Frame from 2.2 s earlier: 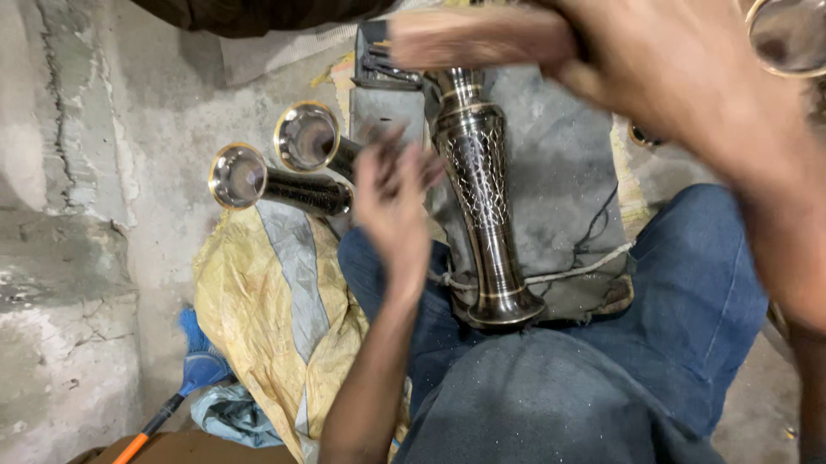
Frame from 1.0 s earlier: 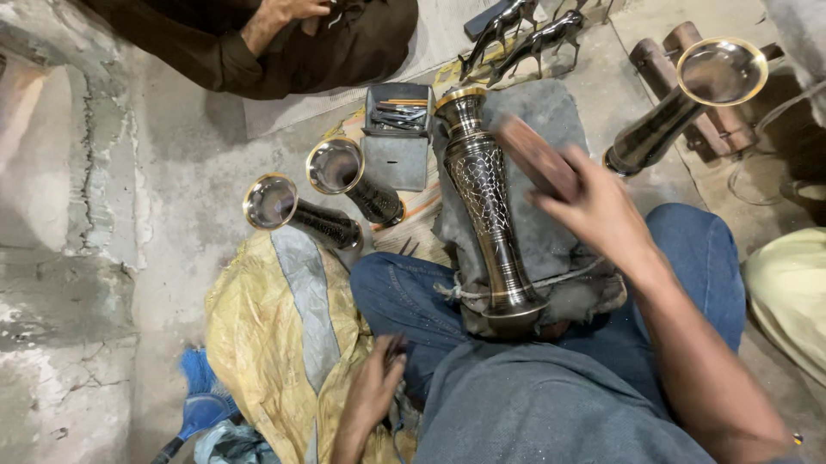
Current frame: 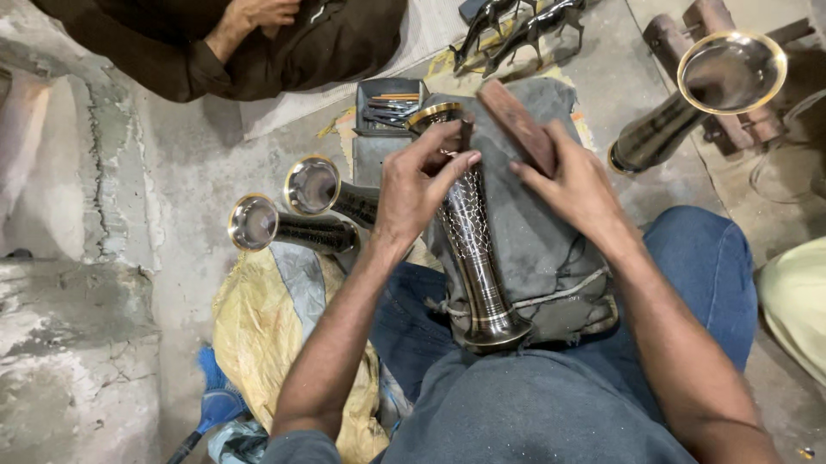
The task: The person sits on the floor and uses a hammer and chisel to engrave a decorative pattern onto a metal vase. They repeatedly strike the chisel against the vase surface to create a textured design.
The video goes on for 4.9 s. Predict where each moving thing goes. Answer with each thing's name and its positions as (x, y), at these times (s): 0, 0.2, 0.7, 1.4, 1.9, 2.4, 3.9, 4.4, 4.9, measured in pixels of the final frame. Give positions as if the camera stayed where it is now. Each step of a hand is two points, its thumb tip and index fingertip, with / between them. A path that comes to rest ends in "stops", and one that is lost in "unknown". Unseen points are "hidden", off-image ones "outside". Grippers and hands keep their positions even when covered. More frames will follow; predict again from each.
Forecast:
wooden block mallet: (525, 133) (542, 145) (571, 156) (609, 189) (612, 157) (612, 99) (602, 104) (586, 188) (483, 141)
small metal chisel: (462, 139) (469, 140) (492, 151) (509, 166) (503, 157) (487, 142) (488, 143) (500, 176) (397, 130)
left hand: (472, 158)/(461, 123) (478, 163)/(473, 125) (493, 171)/(500, 135) (495, 185)/(516, 156) (494, 178)/(509, 143) (483, 164)/(488, 130) (486, 171)/(490, 136) (490, 193)/(506, 168) (416, 141)/(408, 118)
right hand: (513, 172)/(536, 137) (551, 183)/(564, 134) (581, 173)/(600, 156) (596, 212)/(619, 195) (590, 172)/(617, 166) (596, 140)/(619, 119) (591, 141)/(614, 120) (596, 183)/(613, 174) (465, 188)/(484, 114)

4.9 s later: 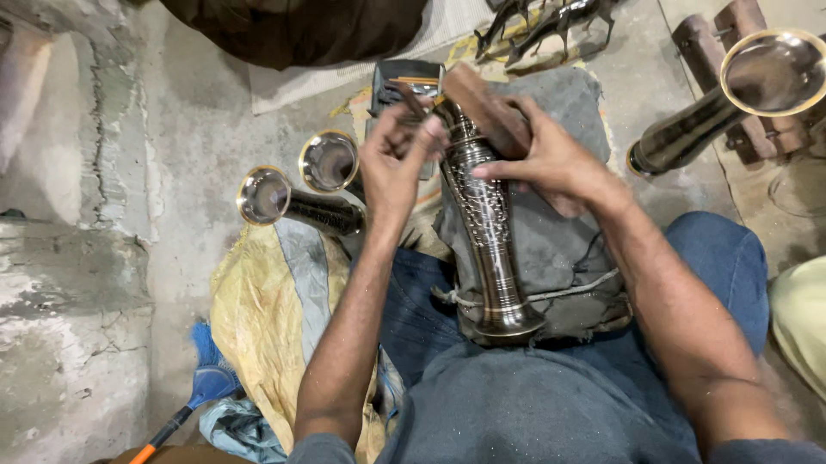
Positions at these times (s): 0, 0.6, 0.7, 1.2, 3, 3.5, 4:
wooden block mallet: (503, 129) (593, 114) (607, 111) (599, 123) (469, 95) (450, 107) (515, 54)
small metal chisel: (418, 110) (512, 121) (515, 122) (511, 132) (439, 154) (438, 154) (456, 132)
left hand: (437, 123)/(430, 99) (507, 146)/(513, 107) (508, 147)/(516, 110) (512, 150)/(520, 115) (460, 153)/(439, 145) (454, 155)/(441, 159) (479, 141)/(464, 113)
right hand: (482, 176)/(506, 102) (587, 147)/(606, 106) (606, 140)/(628, 103) (619, 140)/(634, 120) (525, 61)/(514, 50) (488, 68)/(487, 53) (575, 75)/(589, 37)

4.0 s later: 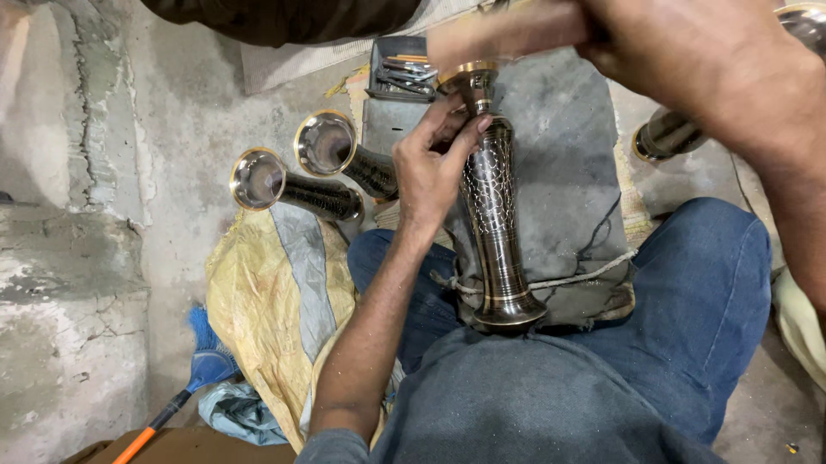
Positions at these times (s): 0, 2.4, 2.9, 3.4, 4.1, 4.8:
wooden block mallet: (523, 30) hidden (410, 90) (432, 76) (587, 108) (600, 151)
small metal chisel: (458, 113) (459, 118) (439, 138) (437, 140) (494, 120) (512, 152)
left hand: (481, 124)/(466, 94) (473, 130)/(462, 102) (458, 144)/(443, 131) (458, 146)/(441, 141) (489, 145)/(499, 108) (500, 168)/(519, 139)

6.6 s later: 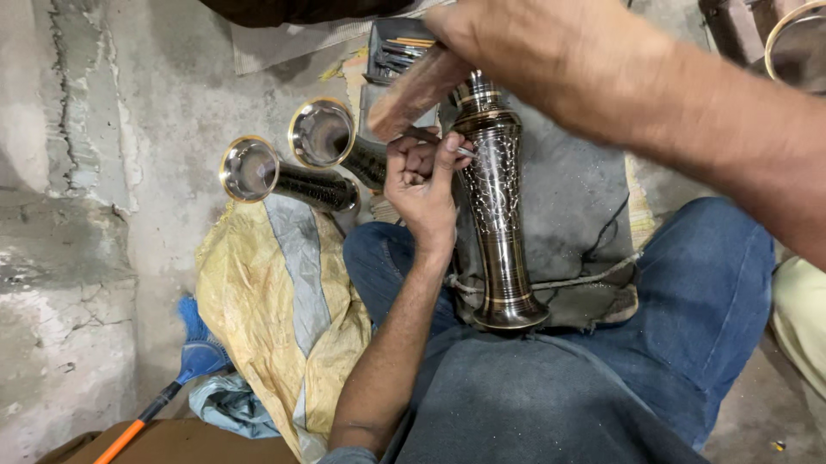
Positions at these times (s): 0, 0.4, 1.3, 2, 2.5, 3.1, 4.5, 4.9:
wooden block mallet: (426, 85) (466, 90) (577, 99) (636, 180) (652, 182) (619, 191) (505, 88) (517, 86)
small metal chisel: (439, 142) (400, 162) (475, 157) (540, 172) (545, 182) (538, 183) (403, 226) (401, 225)
left hand: (451, 141)/(433, 134) (409, 160)/(400, 153) (503, 170)/(489, 140) (526, 197)/(541, 161) (531, 204)/(550, 170) (525, 204)/(545, 174) (409, 220)/(400, 213) (413, 216)/(403, 211)
right hand: (476, 20)/(453, 10) (461, 147)/(475, 52) (598, 127)/(605, 78) (623, 191)/(649, 172) (637, 192)/(666, 188) (640, 209)/(657, 187) (494, 145)/(512, 45) (498, 140)/(509, 50)

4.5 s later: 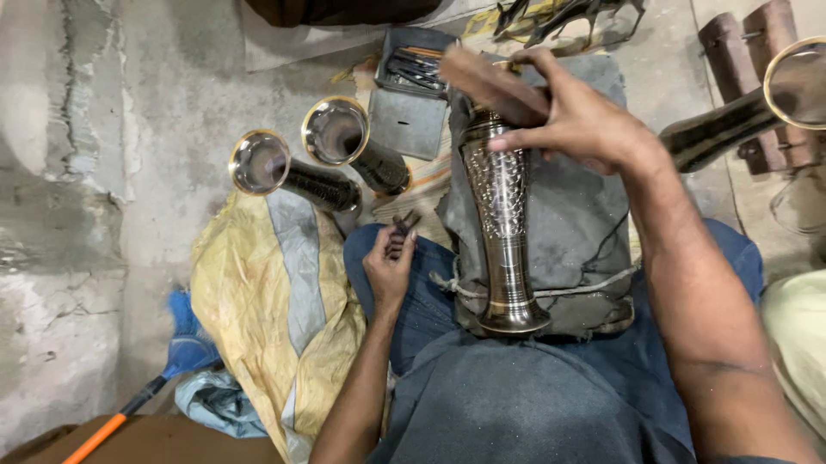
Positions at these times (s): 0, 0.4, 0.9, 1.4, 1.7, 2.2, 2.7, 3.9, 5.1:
wooden block mallet: (514, 99) (526, 98) (509, 98) (537, 99) (516, 89) (541, 97) (539, 98) (500, 76) (546, 81)
small metal chisel: (404, 228) (402, 227) (403, 225) (405, 225) (405, 226) (405, 225) (404, 225) (405, 221) (475, 125)
left hand: (411, 223)/(402, 216) (415, 220)/(405, 214) (416, 220)/(406, 212) (416, 220)/(405, 212) (417, 220)/(405, 211) (418, 220)/(407, 212) (417, 218)/(407, 210) (417, 214)/(409, 207) (494, 133)/(479, 102)
right hand: (500, 154)/(523, 59) (506, 148)/(520, 63) (480, 158)/(518, 48) (505, 144)/(522, 58) (489, 130)/(516, 46) (506, 139)/(518, 54) (507, 142)/(516, 65) (477, 144)/(512, 45) (555, 132)/(567, 73)

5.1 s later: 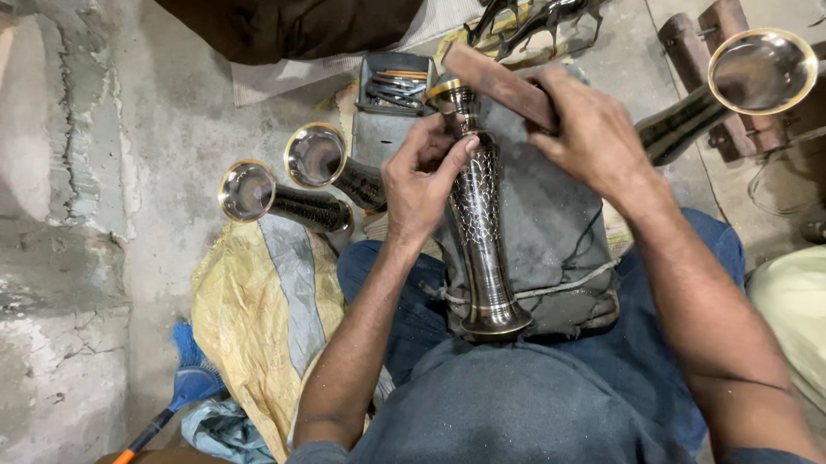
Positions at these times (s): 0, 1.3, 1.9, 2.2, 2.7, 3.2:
wooden block mallet: (514, 93) (569, 107) (604, 138) (592, 134) (604, 102) (539, 256)
small metal chisel: (449, 139) (491, 124) (498, 129) (511, 139) (426, 45) (447, 42)
left hand: (468, 145)/(451, 118) (492, 150)/(490, 113) (497, 158)/(506, 117) (501, 164)/(513, 127) (449, 70)/(438, 37) (459, 64)/(453, 34)
right hand: (527, 139)/(532, 83) (587, 125)/(606, 101) (596, 159)/(621, 149) (603, 147)/(621, 138) (590, 131)/(624, 121) (539, 262)/(537, 240)

